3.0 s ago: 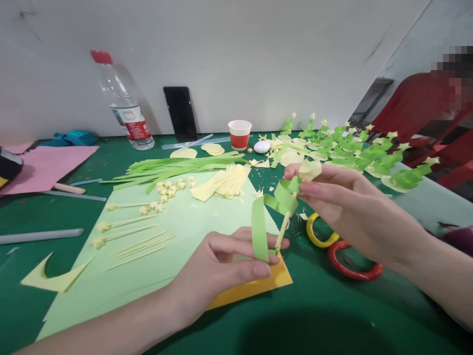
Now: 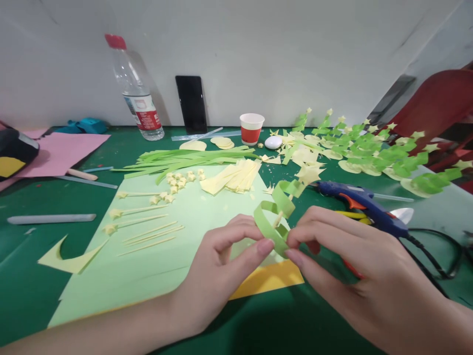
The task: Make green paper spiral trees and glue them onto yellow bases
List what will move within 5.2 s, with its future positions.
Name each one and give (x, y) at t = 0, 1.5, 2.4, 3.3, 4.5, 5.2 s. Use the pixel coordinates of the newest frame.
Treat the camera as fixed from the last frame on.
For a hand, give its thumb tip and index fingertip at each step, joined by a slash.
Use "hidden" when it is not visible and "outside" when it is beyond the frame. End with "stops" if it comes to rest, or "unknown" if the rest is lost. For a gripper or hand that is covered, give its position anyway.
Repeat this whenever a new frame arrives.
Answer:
green paper spiral tree with yellow star: (281, 209) (288, 209) (288, 211) (284, 215) (280, 225) (286, 207)
left hand: (275, 238)/(282, 256) (284, 250)/(282, 264) (286, 262)/(287, 279) (280, 243)/(266, 253) (278, 244)/(271, 255) (271, 236)/(271, 250)
right hand: (294, 247)/(288, 262) (291, 232)/(292, 245) (290, 234)/(300, 255) (299, 206)/(312, 215) (287, 217)/(318, 234) (296, 199)/(322, 215)

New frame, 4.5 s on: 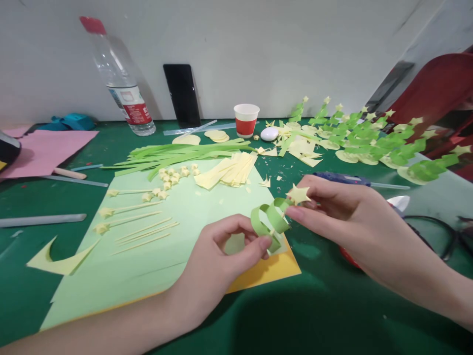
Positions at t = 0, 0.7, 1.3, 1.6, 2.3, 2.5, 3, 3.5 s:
green paper spiral tree with yellow star: (275, 218) (281, 199) (274, 216) (273, 216) (268, 216) (274, 216) (276, 217) (277, 225)
left hand: (273, 237)/(266, 248) (267, 229)/(266, 243) (271, 238)/(266, 282) (269, 239)/(266, 282) (267, 237)/(251, 279) (271, 244)/(255, 279) (274, 245)/(276, 271) (278, 245)/(276, 268)
right hand: (281, 209)/(313, 225) (291, 190)/(318, 205) (283, 214)/(317, 226) (283, 212)/(311, 226) (282, 212)/(301, 227) (283, 208)/(299, 223) (278, 205)/(299, 220) (279, 211)/(291, 219)

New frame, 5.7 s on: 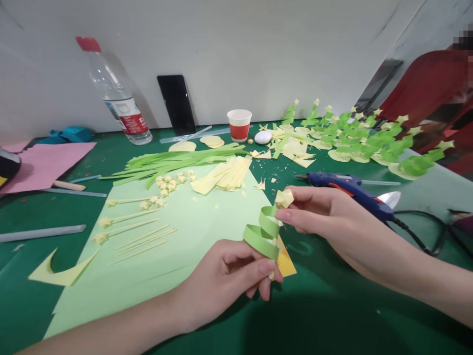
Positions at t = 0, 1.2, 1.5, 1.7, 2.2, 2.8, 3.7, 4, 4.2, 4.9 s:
green paper spiral tree with yellow star: (268, 231) (272, 229) (275, 235) (273, 236) (274, 225) (282, 174) (285, 171) (289, 167) (290, 167) (302, 159)
left hand: (278, 267)/(281, 299) (273, 254)/(252, 276) (270, 260)/(246, 288) (267, 257)/(245, 284) (261, 246)/(223, 276) (212, 143)/(212, 140) (211, 143)/(210, 141) (211, 144)/(210, 143) (210, 143)/(209, 144) (230, 171)/(230, 179)
right hand: (268, 216)/(284, 229) (275, 223)/(295, 228) (279, 229)/(297, 233) (276, 228)/(296, 235) (280, 217)/(296, 224) (286, 167)/(288, 174) (292, 160)/(289, 169) (295, 161)/(295, 167) (296, 157)/(294, 163) (311, 144)/(318, 158)

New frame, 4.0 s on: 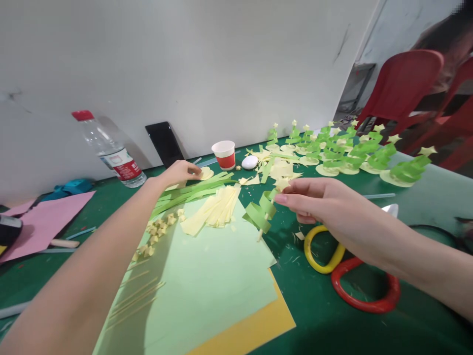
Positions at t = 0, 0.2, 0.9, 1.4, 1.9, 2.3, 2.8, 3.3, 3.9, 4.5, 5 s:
green paper spiral tree with yellow star: (265, 209) (266, 209) (272, 205) (255, 254) (244, 273) (245, 273) (245, 273) (242, 272) (227, 280) (192, 244) (190, 240)
yellow paper disc base: hidden hidden (196, 219) (257, 332) (253, 334) (253, 334) (253, 334) (253, 334) (257, 327) (261, 337) (236, 271)
left hand: (201, 176)/(201, 175) (200, 176)/(200, 176) (212, 215)/(215, 221) (248, 331)/(236, 320) (252, 285)/(238, 251) (255, 284)/(250, 283) (251, 281)/(248, 287) (246, 283)/(244, 285) (234, 293)/(225, 300) (199, 252)/(192, 259) (194, 246)/(189, 252)
right hand: (268, 205)/(273, 206) (267, 201)/(271, 202) (274, 193)/(289, 199) (253, 247)/(276, 250) (246, 275)/(261, 285) (249, 277)/(267, 291) (247, 279)/(250, 275) (333, 218)/(360, 223) (267, 326)/(268, 293) (266, 343)/(265, 315) (238, 271)/(237, 243)

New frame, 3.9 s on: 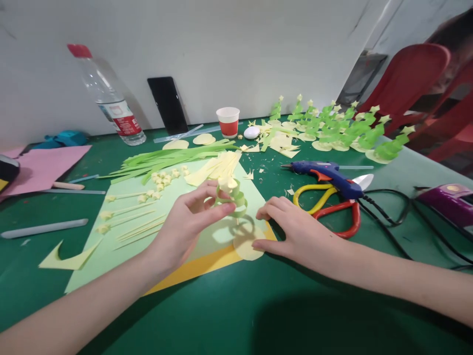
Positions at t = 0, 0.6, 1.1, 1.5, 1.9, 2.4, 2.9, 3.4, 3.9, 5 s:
green paper spiral tree with yellow star: (232, 197) (205, 168) (203, 165) (225, 191) (232, 192) (231, 190) (228, 190) (229, 191) (226, 186) (229, 190)
yellow paper disc base: (249, 243) (252, 247) (235, 206) (229, 206) stops
left hand: (237, 207)/(230, 209) (210, 176)/(205, 179) (206, 172)/(202, 175) (230, 195)/(223, 201) (233, 194)/(230, 202) (232, 193)/(233, 198) (211, 202)/(219, 181) (233, 200)/(228, 179) (231, 191)/(225, 176) (232, 195)/(224, 183)
right hand: (256, 246)/(258, 229) (254, 256)/(255, 239) (236, 209)/(235, 191) (299, 182)/(300, 180) (268, 188)/(270, 194) (228, 193)/(234, 193) (226, 192)/(236, 195) (232, 192)/(235, 196) (231, 186)/(233, 189) (338, 177)/(342, 179)

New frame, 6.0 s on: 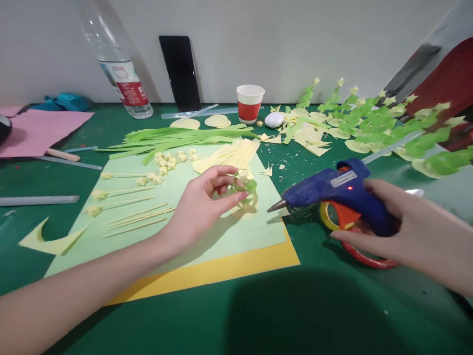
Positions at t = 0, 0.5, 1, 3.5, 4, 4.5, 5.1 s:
blue hot glue gun: (338, 191) (299, 196) (293, 200) (281, 188) (358, 155) (349, 163) (348, 161)
left hand: (247, 193)/(239, 177) (246, 193)/(239, 179) (247, 193)/(238, 179) (247, 190)/(240, 178) (244, 188)/(236, 175) (248, 195)/(239, 180) (252, 199)/(243, 186)
right hand: (324, 227)/(346, 201) (296, 221)/(325, 208) (302, 224)/(324, 220) (317, 217)/(299, 187) (359, 153)/(378, 174) (349, 164)/(361, 179) (350, 165)/(361, 177)

